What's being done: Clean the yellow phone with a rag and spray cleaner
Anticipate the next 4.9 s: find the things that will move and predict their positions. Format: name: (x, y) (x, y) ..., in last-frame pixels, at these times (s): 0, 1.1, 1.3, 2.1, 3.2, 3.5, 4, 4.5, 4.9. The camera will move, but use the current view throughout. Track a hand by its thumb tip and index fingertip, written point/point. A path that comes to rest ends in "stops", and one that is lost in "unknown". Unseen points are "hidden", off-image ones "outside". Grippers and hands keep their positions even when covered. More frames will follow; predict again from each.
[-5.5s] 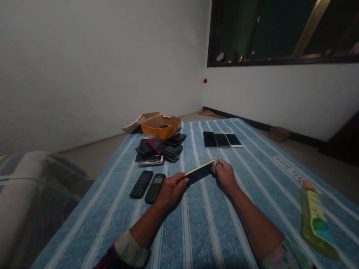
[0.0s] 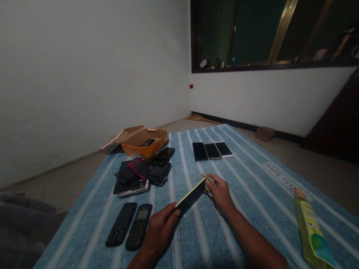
yellow smartphone: (191, 197) (186, 201) (185, 201) (182, 188) (196, 177) (187, 185) (197, 176) (186, 185) (185, 186)
small white rag: (207, 186) (181, 199) (185, 191) (181, 180) (181, 183) (192, 175) (181, 182) (192, 174) (190, 177)
left hand: (180, 212)/(184, 210) (178, 208)/(184, 201) (179, 203)/(185, 198) (180, 187)/(183, 184) stops
right hand: (204, 179)/(203, 176) (188, 204)/(177, 204) (192, 196)/(182, 197) (187, 189)/(179, 188) (188, 192)/(178, 183) (197, 182)/(187, 175) (189, 193)/(179, 182) (198, 182)/(188, 174) (195, 186)/(185, 177)

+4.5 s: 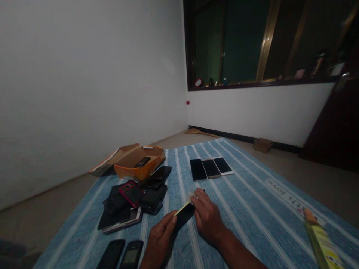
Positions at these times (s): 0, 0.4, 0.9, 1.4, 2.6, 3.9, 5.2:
yellow smartphone: (186, 213) (185, 214) (197, 200) (197, 200) (190, 208) (189, 210) (199, 200)
small white rag: (192, 199) (189, 202) (180, 212) (178, 213) (213, 193) (207, 196) (179, 208)
right hand: (199, 208)/(188, 198) (196, 213)/(184, 203) (188, 217)/(176, 210) (184, 217)/(176, 211) (214, 187)/(210, 186) (211, 196)/(201, 196) (182, 221)/(177, 225)

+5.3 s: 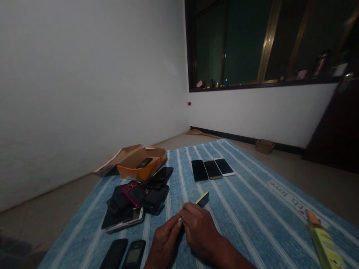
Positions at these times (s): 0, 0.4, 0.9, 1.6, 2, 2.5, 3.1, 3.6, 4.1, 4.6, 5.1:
yellow smartphone: (201, 201) (201, 201) (186, 215) (193, 210) stops
small white rag: (181, 219) (180, 221) (194, 211) (209, 200) (210, 204) stops
right hand: (185, 221)/(180, 226) (185, 224)/(180, 224) (194, 217)/(187, 221) (209, 196)/(201, 192) (209, 200)/(201, 197) stops

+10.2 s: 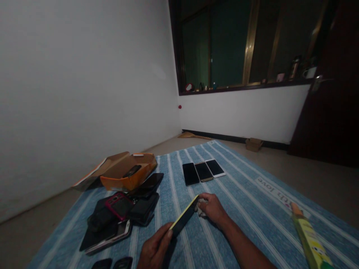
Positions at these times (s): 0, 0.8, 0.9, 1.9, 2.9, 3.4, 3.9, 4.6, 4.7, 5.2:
yellow smartphone: (185, 216) (185, 216) (185, 216) (185, 215) (185, 217) (184, 216) (184, 218) (178, 223) (178, 224) (193, 206)
small white rag: (200, 209) (201, 209) (201, 209) (201, 208) (201, 203) (200, 201) (197, 202) (180, 220) (180, 221) (176, 227)
right hand: (199, 205)/(193, 203) (199, 204)/(193, 199) (199, 204)/(193, 199) (199, 204)/(193, 200) (198, 199)/(196, 193) (198, 197)/(197, 192) (196, 198)/(193, 193) (180, 222)/(172, 224) (181, 222)/(173, 225) (177, 228)/(170, 233)

